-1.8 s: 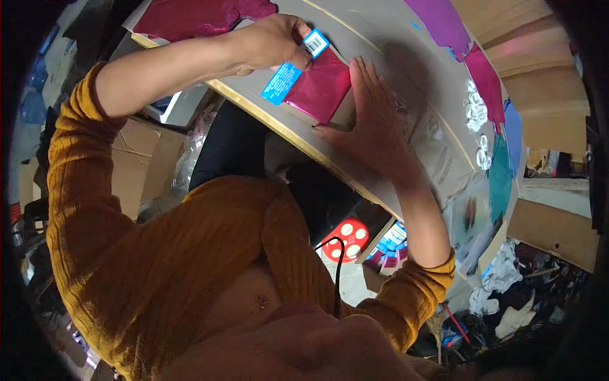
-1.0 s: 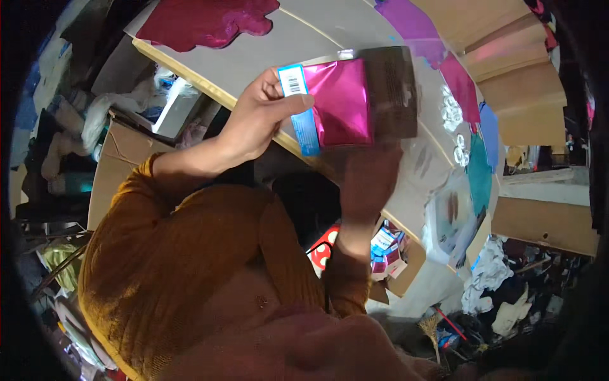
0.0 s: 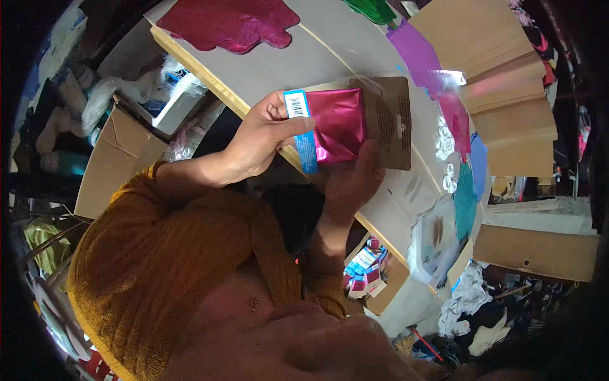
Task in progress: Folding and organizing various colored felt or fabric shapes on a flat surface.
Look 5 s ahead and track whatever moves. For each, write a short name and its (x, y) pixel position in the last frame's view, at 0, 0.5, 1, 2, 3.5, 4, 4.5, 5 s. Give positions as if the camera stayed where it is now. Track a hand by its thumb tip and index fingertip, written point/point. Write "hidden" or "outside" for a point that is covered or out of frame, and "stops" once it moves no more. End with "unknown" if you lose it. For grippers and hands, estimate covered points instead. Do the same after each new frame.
folded pink foil on cardboard backing with blue barcode label: (345, 126) (347, 120) (356, 118) (347, 88) (320, 98) (308, 100) (314, 101) (316, 107)
clear plastic bag with printed warning: (403, 120) (402, 118) (397, 116) (390, 76) (369, 111) (362, 138) (346, 147) (345, 156)
left hand: (308, 121)/(304, 106) (310, 117)/(309, 99) (318, 110)/(314, 91) (308, 86)/(304, 78) (292, 86)/(292, 73) (294, 79)/(295, 68) (306, 81)/(309, 69) (310, 87)/(315, 78)
right hand: (364, 135)/(371, 115) (347, 129)/(353, 116) (346, 128)/(354, 120) (330, 131)/(340, 122) (398, 145)/(399, 124) (377, 180)/(398, 155) (333, 145)/(325, 127) (330, 137)/(329, 127)

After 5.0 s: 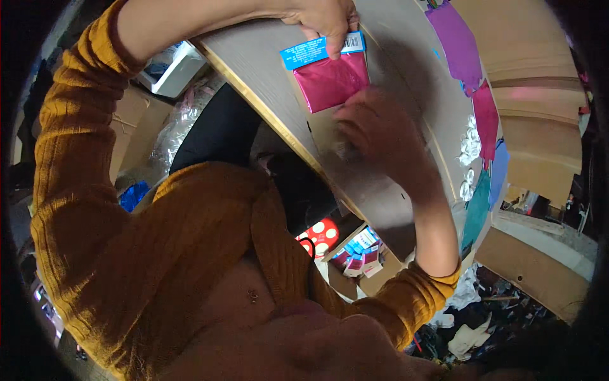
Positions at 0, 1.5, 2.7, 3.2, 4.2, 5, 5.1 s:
folded pink foil on cardboard backing with blue barcode label: (333, 85) (337, 115) (391, 126) (382, 113) (331, 135) (327, 149) (327, 152)
clear plastic bag with printed warning: (359, 152) (358, 153) (428, 130) (414, 114) (359, 158) (351, 182) (351, 185)
left hand: (328, 60)/(335, 50) (338, 91)/(351, 75) (339, 112)/(344, 96) (336, 103)/(326, 88) (320, 107)/(320, 83) (277, 144)/(295, 122) (275, 144)/(291, 124)
right hand: (344, 126)/(344, 115) (323, 156)/(388, 108) (358, 140)/(370, 118) (345, 138)/(364, 122) (326, 152)/(326, 117) (321, 146)/(327, 135) (320, 147)/(329, 137)

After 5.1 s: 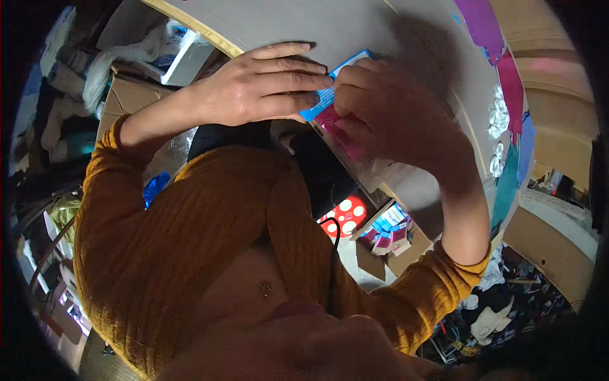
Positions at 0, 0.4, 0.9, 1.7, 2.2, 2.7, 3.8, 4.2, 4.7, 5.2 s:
folded pink foil on cardboard backing with blue barcode label: (349, 124) (354, 132) (366, 129) (373, 124) (380, 113) (393, 82) (398, 87) (398, 91) (403, 98) (403, 95)
clear plastic bag with printed warning: (378, 159) (383, 162) (393, 157) (394, 150) (400, 131) (413, 73) (416, 76) (413, 79) (417, 89) (414, 88)
left hand: (292, 119)/(308, 97) (299, 121)/(308, 102) (309, 120)/(317, 112) (311, 134)/(325, 121) (329, 108)/(352, 101) (331, 136)/(363, 113) (316, 130)/(342, 114) (316, 131)/(341, 115) (317, 136)/(345, 111) (324, 137)/(345, 111)
right hand: (341, 119)/(350, 107) (340, 119)/(348, 109) (345, 120)/(348, 118) (343, 126)/(349, 101) (347, 124)/(390, 46) (351, 143)/(371, 118) (355, 111)/(364, 71) (356, 111)/(364, 75) (362, 114)/(374, 80) (359, 116)/(371, 82)

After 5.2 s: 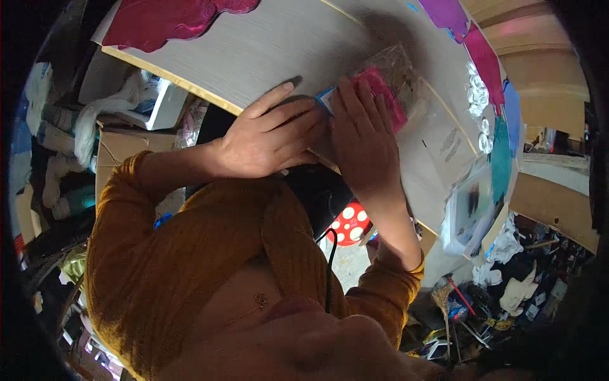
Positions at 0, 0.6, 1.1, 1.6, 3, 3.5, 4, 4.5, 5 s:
folded pink foil on cardboard backing with blue barcode label: (371, 99) (377, 92) (381, 116) (375, 115) (368, 105) (366, 104) stops
clear plastic bag with printed warning: (381, 89) (387, 82) (391, 107) (381, 106) (372, 99) (370, 98) (367, 98) stops
left hand: (304, 156)/(317, 127) (349, 75)/(340, 57) (338, 127)/(350, 108) (340, 130)/(356, 114) (353, 145)/(373, 142) (362, 143)/(373, 135) (367, 144)/(379, 138) (366, 144)/(381, 138) (370, 141)/(380, 135)
right hand: (332, 129)/(338, 93) (340, 120)/(341, 100) (341, 143)/(339, 124) (366, 163)/(372, 146) (382, 162)/(389, 147) (385, 164)/(392, 151) (388, 163)/(394, 152) (387, 164)/(392, 152) (385, 160)/(395, 147)

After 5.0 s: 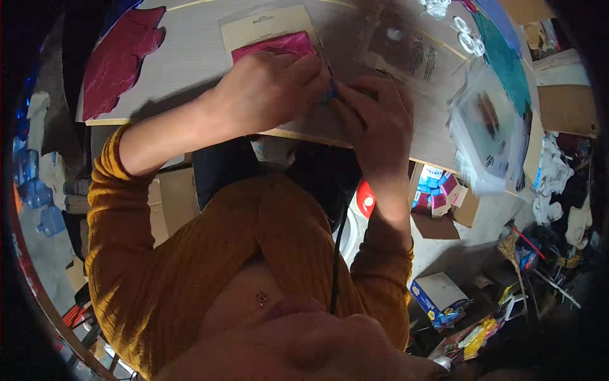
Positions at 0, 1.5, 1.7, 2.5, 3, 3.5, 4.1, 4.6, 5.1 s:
folded pink foil on cardboard backing with blue barcode label: (275, 56) (280, 57) (284, 61) (269, 67) (257, 67) (247, 63) (250, 61) (246, 54) (245, 54)
clear plastic bag with printed warning: (275, 51) (281, 57) (285, 60) (270, 67) (258, 67) (247, 62) (251, 61) (249, 57) (248, 56)
left hand: (307, 92)/(312, 80) (224, 132)/(217, 85) (223, 131)/(221, 91) (231, 137)/(223, 110) (221, 132)/(202, 100) (235, 134)/(230, 112) (243, 138)/(244, 109) (243, 128)/(240, 99) (238, 126)/(238, 98)
right hand: (341, 105)/(342, 85) (335, 122)/(362, 77) (331, 135)/(355, 94) (307, 139)/(303, 126) (296, 131)/(294, 112) (285, 125)/(271, 111) (285, 125)/(271, 104) (479, 111)/(482, 105) (499, 101)/(500, 98)

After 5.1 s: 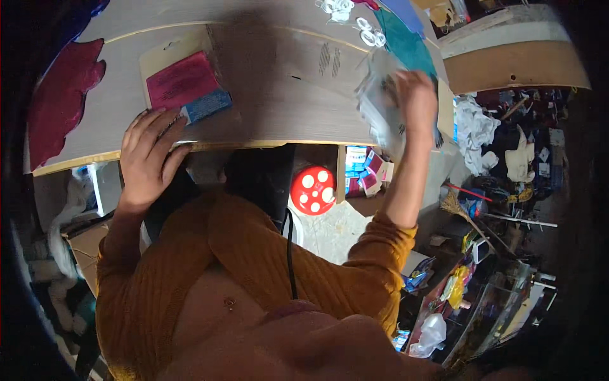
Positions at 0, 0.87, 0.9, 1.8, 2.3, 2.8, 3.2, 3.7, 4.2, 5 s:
folded pink foil on cardboard backing with blue barcode label: (181, 79) (184, 81) (183, 81) (181, 83) (180, 83) (182, 85) (180, 85) (182, 84) (181, 88) (181, 92)
left hand: (181, 148)/(179, 120) (182, 127)/(177, 114) (182, 127)/(177, 115) (184, 134)/(181, 118) (176, 128)/(177, 116) (175, 128)/(177, 116) (175, 126)/(175, 116) (177, 125)/(176, 115) (179, 127)/(181, 117) (168, 152)/(164, 140)
right hand: (404, 80)/(406, 77) (244, 187)/(238, 183) (243, 184)/(237, 182) (239, 120)/(248, 111) (232, 136)/(229, 127) (224, 136)/(219, 128) (225, 135)/(221, 130) (212, 134)/(214, 128) (274, 202)/(272, 197) (262, 137)/(256, 105)

